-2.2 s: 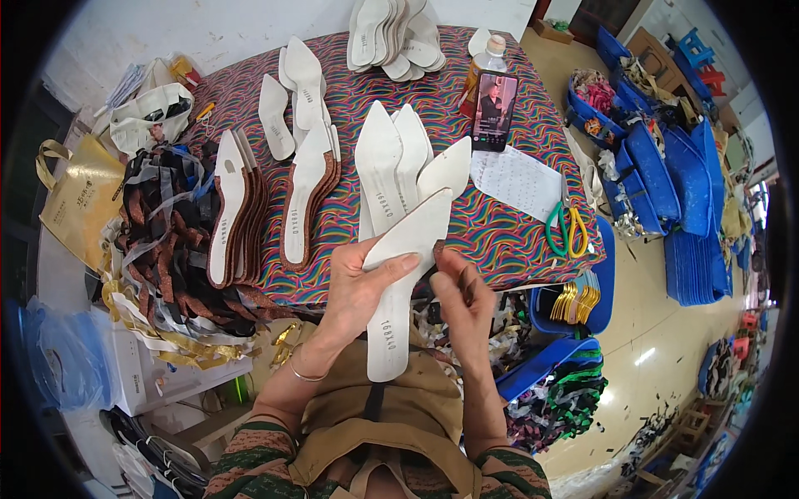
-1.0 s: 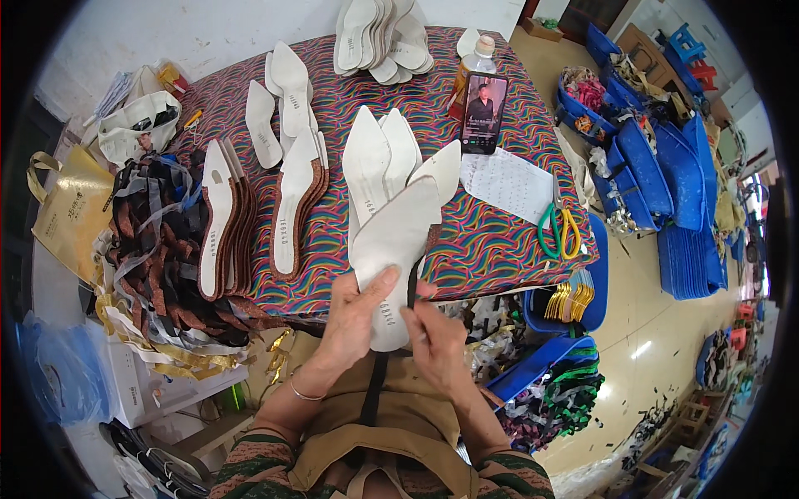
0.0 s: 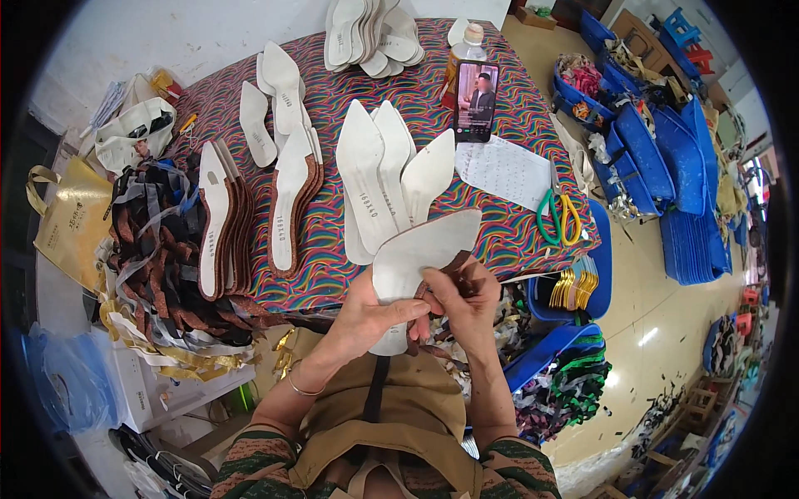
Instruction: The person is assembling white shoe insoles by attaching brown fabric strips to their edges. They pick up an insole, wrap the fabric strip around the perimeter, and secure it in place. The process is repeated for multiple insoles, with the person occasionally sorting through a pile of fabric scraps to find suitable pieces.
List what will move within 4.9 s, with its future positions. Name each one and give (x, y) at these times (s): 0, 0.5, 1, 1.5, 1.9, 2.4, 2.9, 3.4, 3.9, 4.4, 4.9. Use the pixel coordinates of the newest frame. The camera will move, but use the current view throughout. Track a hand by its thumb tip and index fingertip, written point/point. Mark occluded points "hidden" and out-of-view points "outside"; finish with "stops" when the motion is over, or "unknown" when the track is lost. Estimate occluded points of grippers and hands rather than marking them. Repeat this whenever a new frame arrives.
white pointed insole: (409, 268) (354, 221) (328, 236) (328, 260) (350, 290) (338, 307) (329, 326) (353, 319) (371, 313) stops
brown fabric strip with black backing: (437, 284) (390, 278) (411, 304) (409, 303) (433, 305) (405, 334) (430, 307) (428, 295) (421, 277) (415, 276) (427, 272)
small metal thread snips: (466, 284) hidden hidden hidden hidden (451, 320) (520, 272) (506, 315) (472, 313) (456, 318) (462, 321)
left hand: (423, 303)/(431, 280) (382, 242)/(392, 226) (335, 219)/(353, 223) (377, 283)/(387, 279) (410, 359)/(417, 286) (374, 340)/(377, 317) (380, 331)/(381, 313) (389, 325)/(396, 306) (412, 297)/(408, 282) (415, 296)/(406, 283) (412, 288)/(410, 285)
right hand: (429, 273)/(432, 269) (410, 330)/(406, 306) (411, 339)/(416, 322) (413, 330)/(417, 323) (441, 327)/(438, 313) (444, 332)/(437, 305) (477, 287)/(482, 281) (461, 319)/(474, 302) (440, 306)/(436, 296) (429, 308)/(429, 301) (446, 308)/(452, 296)

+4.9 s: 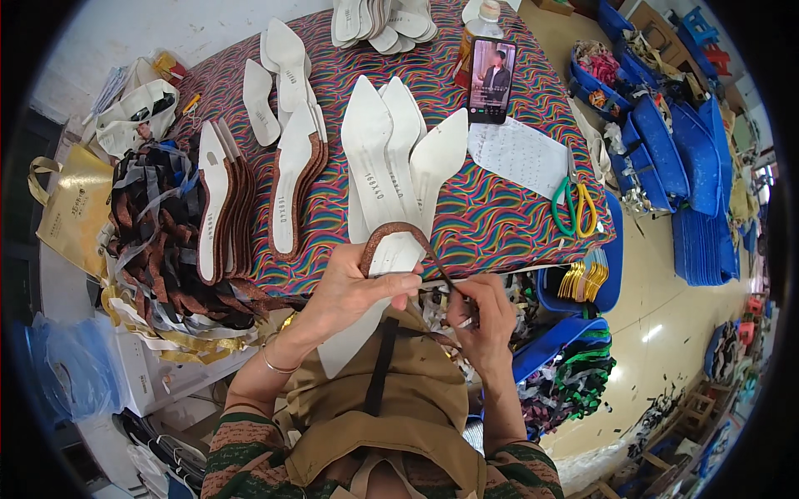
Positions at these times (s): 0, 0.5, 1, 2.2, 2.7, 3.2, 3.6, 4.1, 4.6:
white pointed insole: (370, 304) (399, 305) (393, 317) (381, 300) (384, 287) (351, 249) (331, 230) (269, 242) (335, 240)
brown fabric strip with black backing: (434, 259) (424, 286) (454, 302) (407, 295) (411, 289) (415, 279) (424, 300) (499, 258) (476, 173)
small metal thread snips: (469, 313) (475, 289) (539, 298) (444, 316) (446, 304) (446, 315) (581, 290) (701, 250) (632, 248)
left hand: (417, 279)/(415, 274) (413, 316)/(412, 303) (412, 329)/(413, 327) (393, 247)/(399, 235) (424, 304)/(442, 261) (397, 248)/(414, 232) (372, 215)/(381, 218) (259, 199)/(265, 198) (325, 199)/(328, 199)
right hand: (453, 299)/(460, 287) (442, 304)/(434, 279) (500, 303)/(508, 296) (409, 307)/(413, 303) (406, 294)/(419, 286) (433, 294)/(430, 275) (443, 331)/(444, 321) (675, 236)/(671, 239) (493, 207)/(482, 203)

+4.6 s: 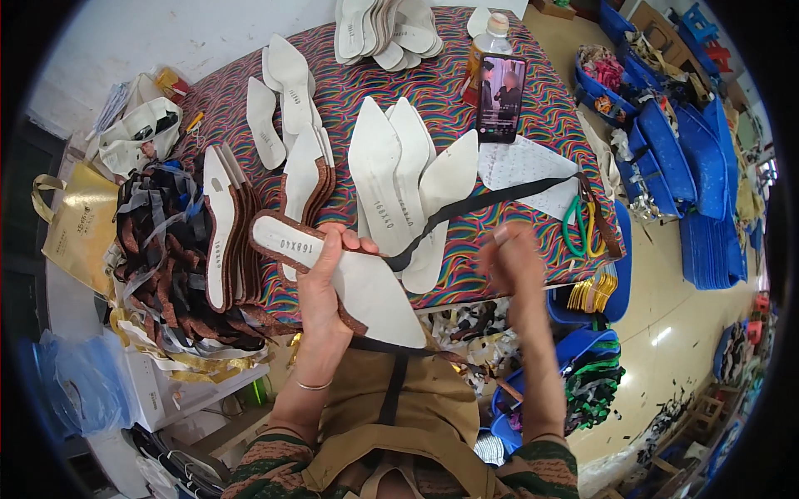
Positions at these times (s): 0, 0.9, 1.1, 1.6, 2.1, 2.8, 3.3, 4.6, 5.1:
white pointed insole: (346, 274) (354, 299) (350, 309) (374, 304) (408, 339) (409, 344) (440, 325) (414, 332) (302, 197)
brown fabric strip with black backing: (487, 200) (498, 214) (497, 221) stops
small metal thread snips: (642, 275) (454, 274) (452, 291) (447, 331) (470, 308) (496, 276) (515, 251) (517, 261) (488, 289)
left hand: (334, 233)/(338, 233) (370, 275)/(379, 264) (382, 292)/(394, 276) (414, 303)/(424, 289) (436, 353)/(445, 335) (435, 357)/(439, 344) (425, 322)/(484, 339) (400, 331)/(421, 307) (283, 209)/(274, 196)
right hand: (504, 236)/(493, 230) (452, 273)/(433, 293) (418, 309)/(428, 324) (418, 322)/(431, 332) (434, 307)/(435, 310) (441, 309)/(434, 300) (495, 248)/(482, 261) (491, 249)/(488, 268) (463, 282)/(458, 294)

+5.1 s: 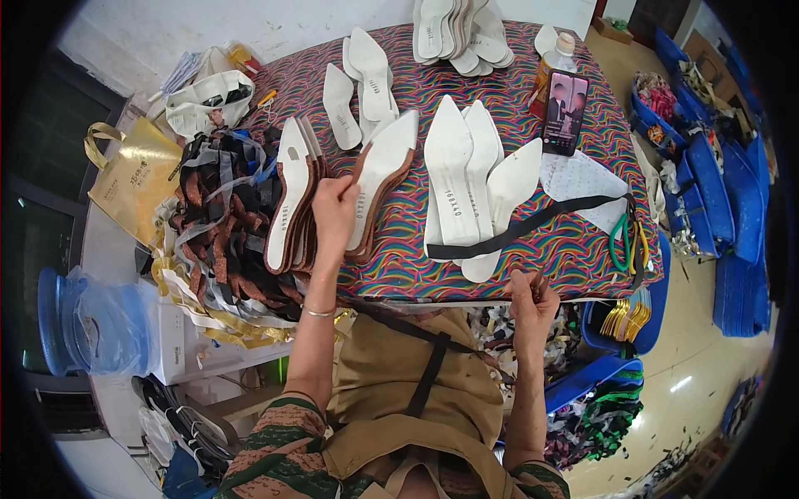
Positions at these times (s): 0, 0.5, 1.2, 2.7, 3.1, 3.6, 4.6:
white pointed insole: (449, 167) (449, 167) (449, 167) (449, 167) (445, 182) (452, 175) (477, 173)
brown fabric strip with black backing: (539, 218) (568, 225) (567, 303) (571, 240) (506, 210) (515, 205) (518, 245)
small metal thread snips: (539, 286) (507, 249) hidden (603, 249) (507, 140) (512, 148) (505, 149)
left hand: (355, 186)/(348, 174) (449, 270)/(460, 267) (451, 240)/(460, 240) (479, 215)/(474, 201) (459, 131)/(423, 115) (462, 120)/(443, 119) (486, 143)/(481, 126)
right hand: (518, 276)/(511, 288) (509, 258)/(510, 239) (514, 352)/(517, 338) (555, 230)/(550, 231) (496, 141)/(493, 146) stops

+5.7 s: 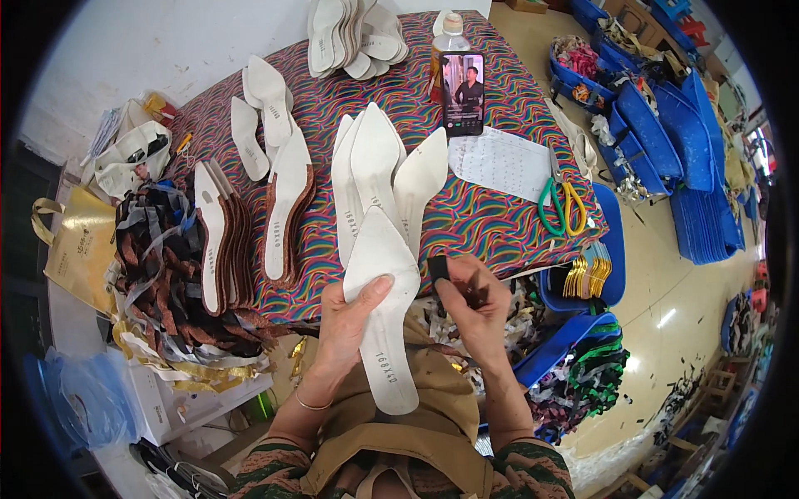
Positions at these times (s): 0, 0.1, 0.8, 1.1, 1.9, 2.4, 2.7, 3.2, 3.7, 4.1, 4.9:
white pointed insole: (382, 306) (378, 312) (380, 320) (393, 311) (400, 293) (387, 264) (407, 284) (411, 290) (341, 252) (322, 265) (351, 298)
brown fabric strip with black backing: (438, 269) (430, 274) (423, 290) (433, 280) (434, 279) (420, 290) (443, 292) (442, 298) (395, 298) (410, 310) (408, 304)
left hand: (384, 281)/(394, 276) (385, 287)/(394, 281) (390, 299)/(395, 285) (403, 284)/(410, 270) (410, 267)/(422, 251) (395, 272)/(416, 278) (417, 299)/(430, 303) (432, 322)/(439, 310) (361, 251)/(377, 245) (326, 246)/(342, 257) (400, 385)/(403, 329)
right hand: (442, 286)/(440, 268) (435, 292)/(429, 267) (435, 295)/(432, 287) (434, 270)/(433, 265) (424, 304)/(416, 311) (420, 335)/(423, 336) (437, 303)/(439, 306) (441, 291)/(434, 283) (428, 349)/(422, 329) (427, 337)/(415, 321) (454, 331)/(445, 309)

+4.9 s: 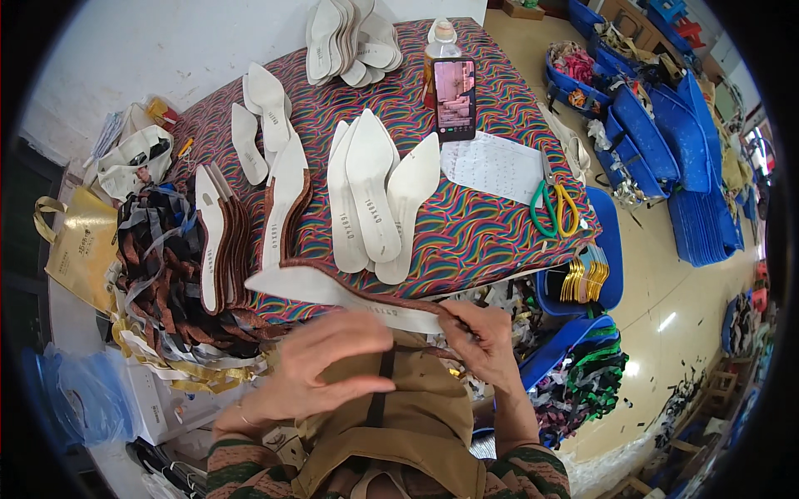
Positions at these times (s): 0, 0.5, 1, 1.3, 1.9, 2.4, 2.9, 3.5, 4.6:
white pointed insole: (343, 294) (362, 323) (314, 324) (346, 325) (369, 323) (371, 323) (346, 277) (326, 251) (346, 261)
brown fabric strip with black backing: (399, 302) (394, 345) (396, 320) (425, 314) (389, 300) (395, 316) (414, 307) (443, 267) (436, 218)
small metal thread snips: hidden (430, 337) (465, 303) (525, 285) (445, 324) (434, 336) (441, 335) hidden (383, 250)
left hand: (390, 379)/(392, 323) (356, 333)/(370, 314) (364, 333)/(362, 312) (387, 339)/(382, 327) (373, 273)/(400, 268) (357, 262)/(381, 256) (374, 264)/(390, 258) (313, 210)/(323, 216) (332, 221)/(342, 225)
right hand: (444, 329)/(435, 306) (431, 334)/(417, 318) (436, 329)/(429, 325) (484, 303)/(486, 293) (402, 328)/(406, 324) (403, 326)/(404, 324) (415, 331)/(419, 295) (517, 295)/(516, 283) (392, 262)/(388, 264)

